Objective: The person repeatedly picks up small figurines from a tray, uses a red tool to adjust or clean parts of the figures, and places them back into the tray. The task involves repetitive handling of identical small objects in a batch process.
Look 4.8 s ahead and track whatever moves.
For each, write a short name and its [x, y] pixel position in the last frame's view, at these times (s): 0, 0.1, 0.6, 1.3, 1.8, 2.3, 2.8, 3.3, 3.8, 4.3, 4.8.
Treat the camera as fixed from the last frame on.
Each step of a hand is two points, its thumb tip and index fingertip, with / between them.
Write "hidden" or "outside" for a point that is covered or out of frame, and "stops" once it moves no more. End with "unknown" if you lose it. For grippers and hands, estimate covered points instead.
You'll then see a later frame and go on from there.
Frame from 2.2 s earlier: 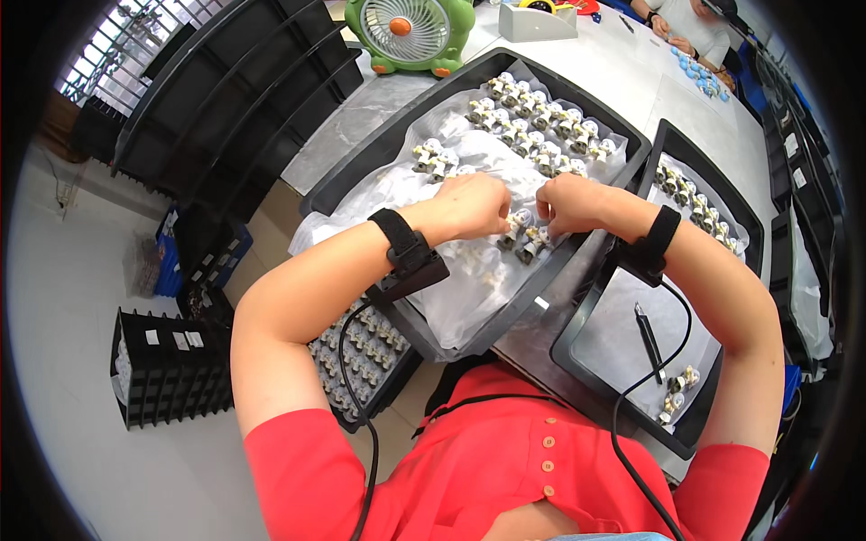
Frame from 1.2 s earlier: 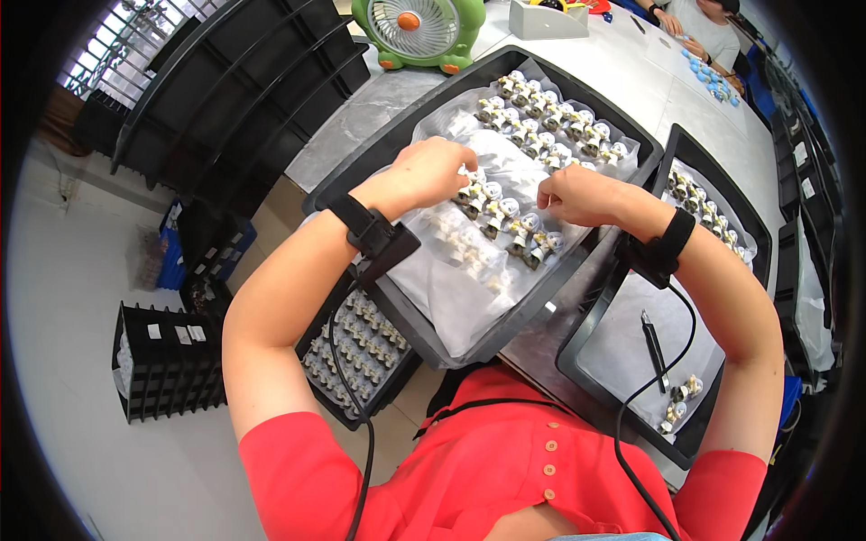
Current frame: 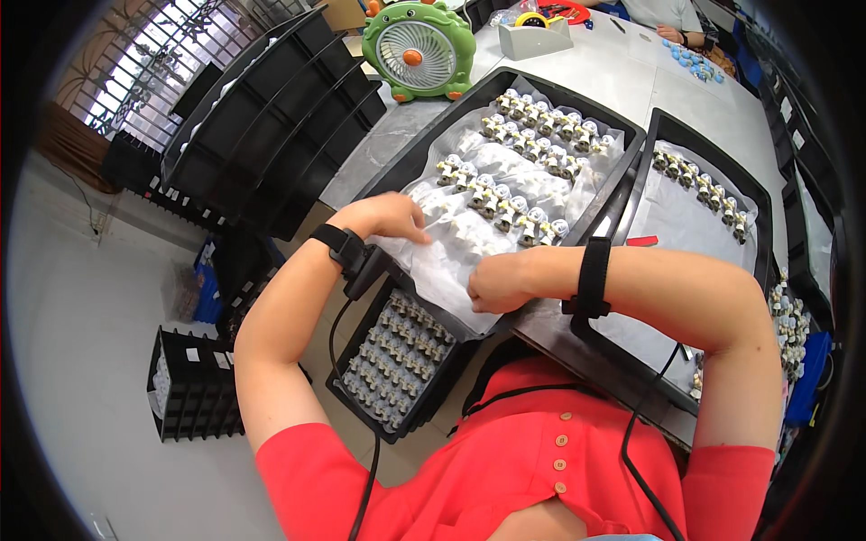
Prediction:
small white figurine with pale blue hair: [741, 226] [741, 226] [741, 226] [725, 212] [684, 198] [651, 209] [648, 213] [648, 213] [655, 212] [639, 236] [641, 239]
left hand: [427, 249]/[414, 228] [416, 239]/[403, 215] [427, 230]/[426, 189] [652, 321]/[666, 294] [653, 231]/[649, 192] [649, 239]/[635, 187] [638, 224]/[629, 192] [632, 214]/[629, 196] [626, 209]/[633, 199] [643, 254]/[641, 227] [632, 261]/[651, 224]
right hand: [478, 312]/[482, 302] [467, 312]/[476, 305] [583, 227]/[568, 213] [732, 247]/[735, 228] [679, 244]/[679, 142] [639, 247]/[656, 170] [630, 256]/[660, 172] [632, 255]/[656, 173] [639, 252]/[666, 170] [619, 272]/[638, 209] [622, 266]/[650, 200]

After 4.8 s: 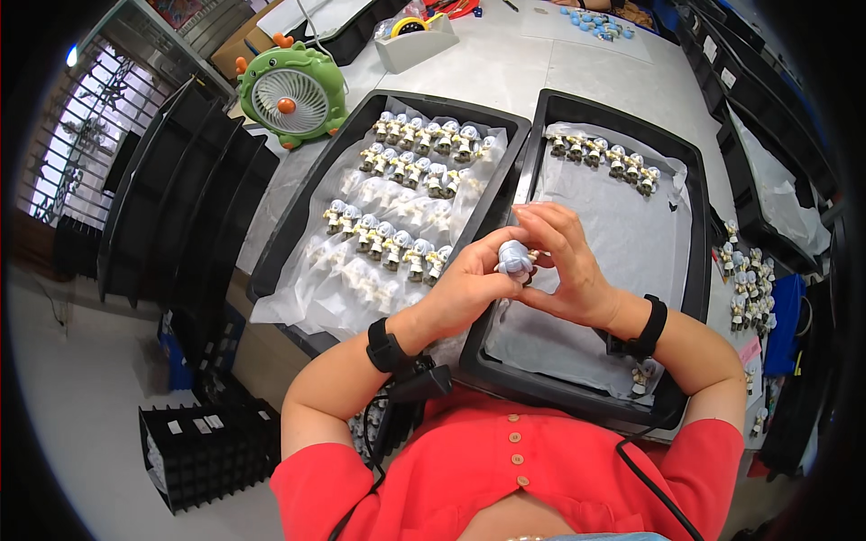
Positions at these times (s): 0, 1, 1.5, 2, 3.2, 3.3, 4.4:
small white figurine with pale blue hair: [516, 264] [517, 236] [508, 233] [382, 320] hidden hidden hidden
small white figurine with pale blue hair: [556, 141] [556, 141] [556, 141] [556, 141] [555, 142] [554, 142] [497, 213]
left hand: [519, 282]/[541, 231] [490, 211]/[533, 209] [495, 220]/[512, 191] [398, 330]/[385, 305] [436, 345]/[438, 307] [451, 347]/[458, 307] [510, 227]/[490, 176]
right hand: [515, 284]/[520, 216] [519, 279]/[520, 211] [525, 272]/[515, 207] [531, 261]/[518, 237] [557, 158]/[568, 148] [558, 160]/[569, 151] [510, 251]/[518, 230]

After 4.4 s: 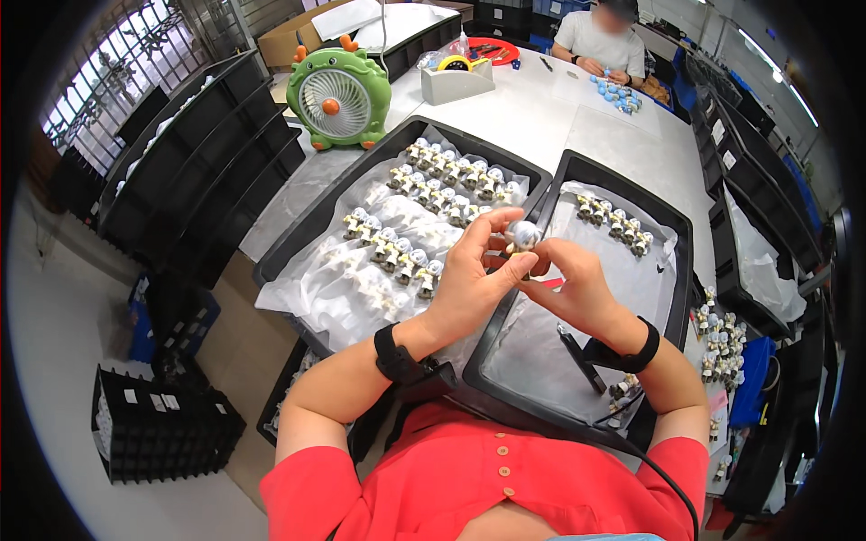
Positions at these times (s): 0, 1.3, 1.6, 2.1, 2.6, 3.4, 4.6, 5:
small white figurine with pale blue hair: [522, 245] [529, 254] [527, 253] [529, 255] [520, 266] stops
left hand: [529, 259]/[518, 214] [515, 255]/[511, 238] [511, 252]/[508, 236] [509, 248]/[517, 238] [512, 244]/[538, 250] [499, 230]/[544, 252] [498, 233]/[532, 234] [504, 236]/[534, 232]
right hand: [521, 281]/[533, 264] [520, 292]/[537, 223] [518, 292]/[533, 224] [520, 291]/[542, 228] [518, 299]/[525, 238] [514, 304]/[533, 264] [518, 297]/[530, 241] [515, 299]/[528, 239]

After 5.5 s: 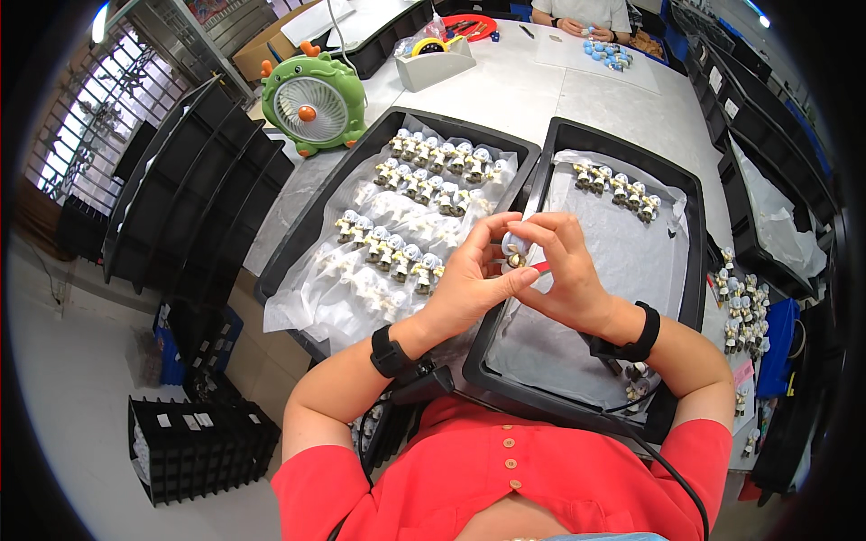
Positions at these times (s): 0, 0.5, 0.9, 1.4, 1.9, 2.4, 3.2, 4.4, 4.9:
small white figurine with pale blue hair: [516, 252] [435, 208] [375, 306] [377, 338] [371, 341] [376, 354] hidden hidden hidden
small white figurine with pale blue hair: [583, 174] [583, 174] [583, 174] [583, 174] [583, 174] [584, 174] [580, 184] [515, 252] [520, 257]
left hand: [530, 271]/[520, 218] [455, 207]/[447, 188] [384, 316]/[378, 288] [376, 348]/[368, 325] [374, 347]/[366, 324] [382, 341]/[380, 311] [551, 315]/[562, 292] [522, 268]/[510, 213] [514, 260]/[517, 216]
right hand: [516, 277]/[517, 226] [526, 272]/[528, 216] [538, 256]/[537, 202] [539, 253]/[532, 206] [527, 264]/[517, 222] [588, 186]/[591, 171] [577, 201]/[578, 165] [520, 297]/[520, 223] [522, 298]/[525, 227]

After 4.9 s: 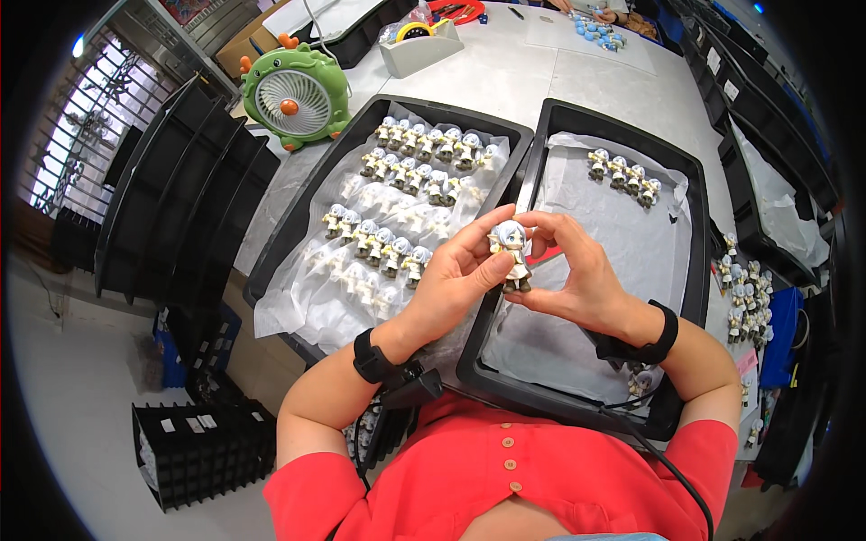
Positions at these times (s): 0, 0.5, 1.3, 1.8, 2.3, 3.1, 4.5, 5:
left hand: [508, 255]/[510, 206] [494, 238]/[510, 210] [494, 239]/[511, 212] [501, 244]/[516, 226] [515, 262]/[521, 229] [526, 272]/[533, 241] [526, 276]/[534, 249] [525, 278]/[533, 235]
right hand: [518, 294]/[519, 219] [516, 292]/[522, 220] [521, 290]/[526, 218] [523, 290]/[523, 225] [519, 289]/[518, 229] [517, 295]/[514, 236] [513, 296]/[511, 242] [515, 288]/[512, 231]

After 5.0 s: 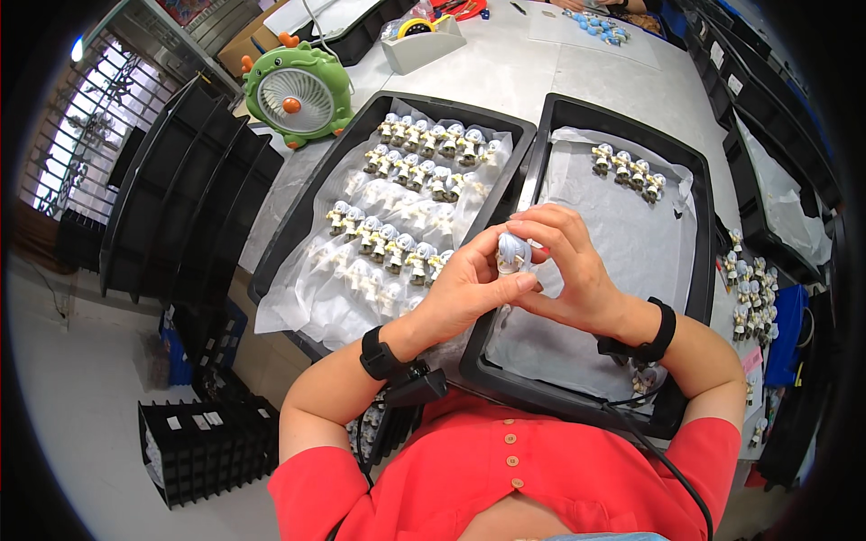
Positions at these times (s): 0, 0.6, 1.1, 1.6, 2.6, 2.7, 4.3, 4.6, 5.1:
left hand: [528, 273]/[536, 230] [518, 261]/[512, 209] [514, 255]/[507, 207] [513, 252]/[506, 205] [510, 256]/[530, 231] [510, 258]/[531, 232] [491, 227]/[539, 237] stops
right hand: [519, 284]/[514, 227] [524, 277]/[518, 213] [522, 283]/[516, 210] [522, 282]/[520, 211] [520, 289]/[521, 222] [519, 290]/[520, 223] [511, 307]/[511, 217] stops

